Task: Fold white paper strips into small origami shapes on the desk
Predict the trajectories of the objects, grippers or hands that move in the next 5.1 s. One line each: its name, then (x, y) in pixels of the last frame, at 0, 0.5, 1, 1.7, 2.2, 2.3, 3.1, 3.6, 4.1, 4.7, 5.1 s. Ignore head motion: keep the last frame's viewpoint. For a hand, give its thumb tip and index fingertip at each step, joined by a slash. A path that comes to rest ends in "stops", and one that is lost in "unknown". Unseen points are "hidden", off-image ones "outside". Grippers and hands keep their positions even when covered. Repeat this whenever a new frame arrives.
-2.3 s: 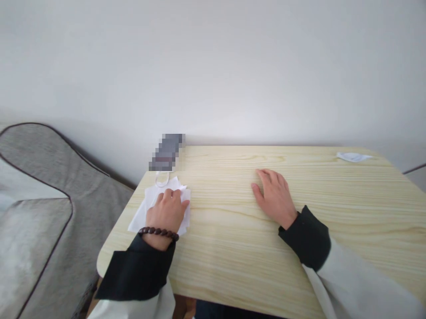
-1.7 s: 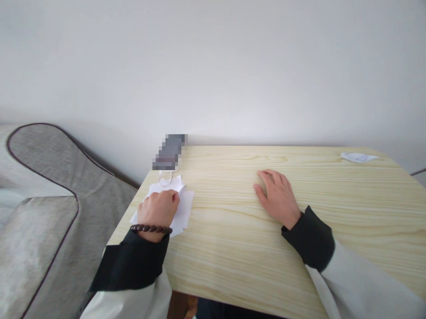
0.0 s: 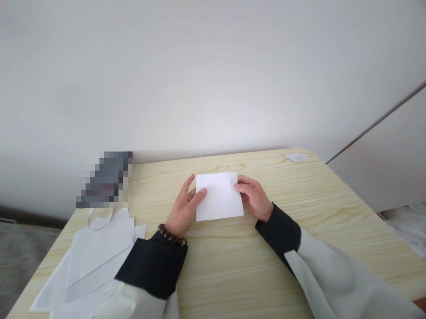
left hand: (206, 189)/(195, 177) (209, 193)/(210, 189) (208, 193)/(211, 186) (210, 193)/(210, 190) (211, 193)/(211, 190) (212, 194)/(211, 192) stops
right hand: (233, 188)/(229, 187) (228, 192)/(226, 192) (232, 193)/(224, 189) (229, 194)/(224, 187) (226, 198)/(225, 190) (226, 198)/(225, 191) (226, 195)/(223, 193) stops

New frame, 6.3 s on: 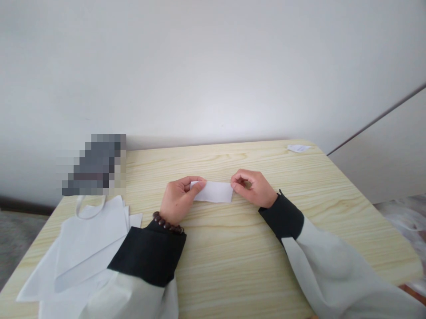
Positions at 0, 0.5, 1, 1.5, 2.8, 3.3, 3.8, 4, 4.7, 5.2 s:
small white paper sheet: (212, 191) (218, 192) (220, 197) (225, 197) (218, 196) (215, 194) (213, 191) stops
left hand: (208, 182)/(205, 184) (213, 184)/(211, 184) (212, 190)/(212, 191) (208, 192)/(211, 190) (212, 192)/(214, 185) (207, 188)/(211, 184) (207, 189)/(212, 181) (205, 189)/(213, 183) (201, 187)/(213, 185) (202, 187)/(213, 181)
right hand: (232, 186)/(232, 189) (230, 185)/(224, 183) (226, 190)/(223, 193) (231, 188)/(229, 192) (228, 183)/(228, 182) (227, 186)/(224, 185) (226, 191)/(219, 188) (227, 190)/(219, 188) (227, 192)/(216, 189) (227, 191)/(215, 190)

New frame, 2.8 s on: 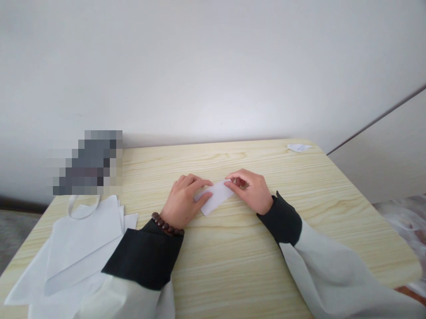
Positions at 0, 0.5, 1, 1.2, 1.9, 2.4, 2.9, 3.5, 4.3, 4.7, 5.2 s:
small white paper sheet: (216, 197) (213, 194) (211, 191) (210, 191) (209, 192) (209, 192) (209, 192) (211, 190) (213, 207) (212, 206) (210, 204)
left hand: (209, 193)/(212, 185) (204, 188)/(208, 184) (204, 189)/(210, 181) (203, 189)/(210, 183) (198, 187)/(211, 185) (199, 188)/(211, 181) (195, 189)/(211, 184) (210, 190)/(210, 185) (218, 191)/(218, 194) (213, 191)/(213, 196) (212, 190)/(210, 195)
right hand: (226, 184)/(226, 183) (224, 187)/(222, 185) (224, 191)/(216, 188) (225, 191)/(216, 188) (224, 193)/(213, 189) (225, 192)/(213, 190) (224, 192)/(214, 190) (229, 195)/(221, 194) (221, 194)/(220, 195) (227, 193)/(229, 198) (232, 189)/(228, 196)

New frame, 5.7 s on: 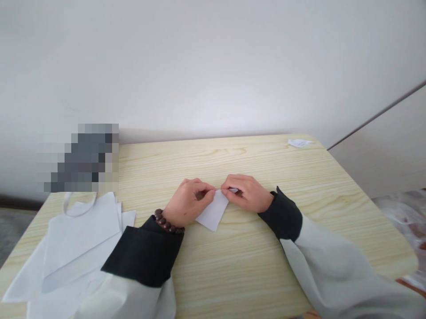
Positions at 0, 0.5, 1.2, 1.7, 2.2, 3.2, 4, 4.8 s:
small white paper sheet: (214, 209) (219, 209) (210, 205) (221, 204) (215, 212) (215, 183) (214, 175) (212, 177)
left hand: (214, 192)/(218, 196) (210, 190)/(214, 196) (212, 189)/(211, 196) (210, 192)/(213, 199) (216, 195)/(215, 200) (206, 187)/(212, 184) (211, 191)/(211, 175) (211, 188)/(214, 188)
right hand: (224, 192)/(225, 197) (229, 192)/(231, 197) (231, 190)/(233, 197) (232, 187)/(239, 195) (227, 193)/(232, 198) (227, 197)/(218, 185) (222, 197)/(219, 183) (224, 184)/(224, 188)

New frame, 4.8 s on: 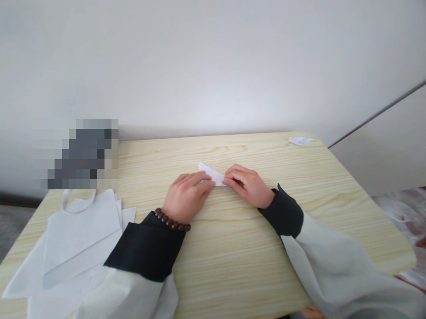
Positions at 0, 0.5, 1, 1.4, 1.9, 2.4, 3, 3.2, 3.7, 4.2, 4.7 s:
left hand: (212, 185)/(215, 186) (210, 185)/(213, 182) (210, 183)/(213, 180) (211, 185)/(213, 185) (206, 186)/(216, 183) (207, 189)/(216, 186) (206, 188)/(215, 187) (204, 189)/(214, 188) (206, 189)/(215, 188) (204, 191)/(218, 184) (202, 193)/(221, 184)
right hand: (225, 181)/(224, 186) (223, 183)/(224, 184) (221, 179)/(225, 182) (220, 179)/(225, 183) (221, 179)/(226, 184) (221, 179)/(226, 183) (224, 183)/(225, 177) stops

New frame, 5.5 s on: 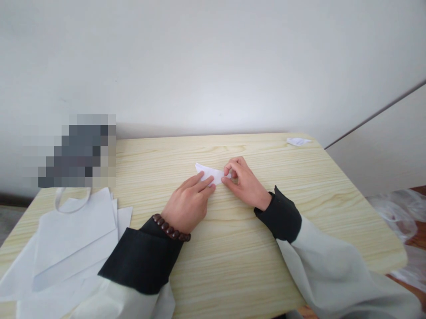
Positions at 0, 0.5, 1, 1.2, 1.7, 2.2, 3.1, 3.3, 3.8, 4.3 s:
small white paper sheet: (211, 175) (211, 182) (212, 183) (211, 183) (212, 185) (212, 187) (215, 189) stops
left hand: (205, 193)/(217, 188) (206, 185)/(204, 172) (208, 186)/(207, 175) (207, 185)/(207, 175) (204, 182)/(209, 175) (206, 181)/(206, 181) (206, 192)/(212, 190) (202, 192)/(210, 189) (199, 194)/(212, 184) (194, 195)/(203, 190)
right hand: (226, 179)/(225, 176) (217, 184)/(217, 174) (218, 185)/(216, 176) (217, 184)/(214, 176) (220, 182)/(215, 179) (221, 182)/(217, 180) (226, 189)/(218, 184) (229, 189)/(222, 184) (230, 188)/(216, 182) (237, 185)/(229, 184)

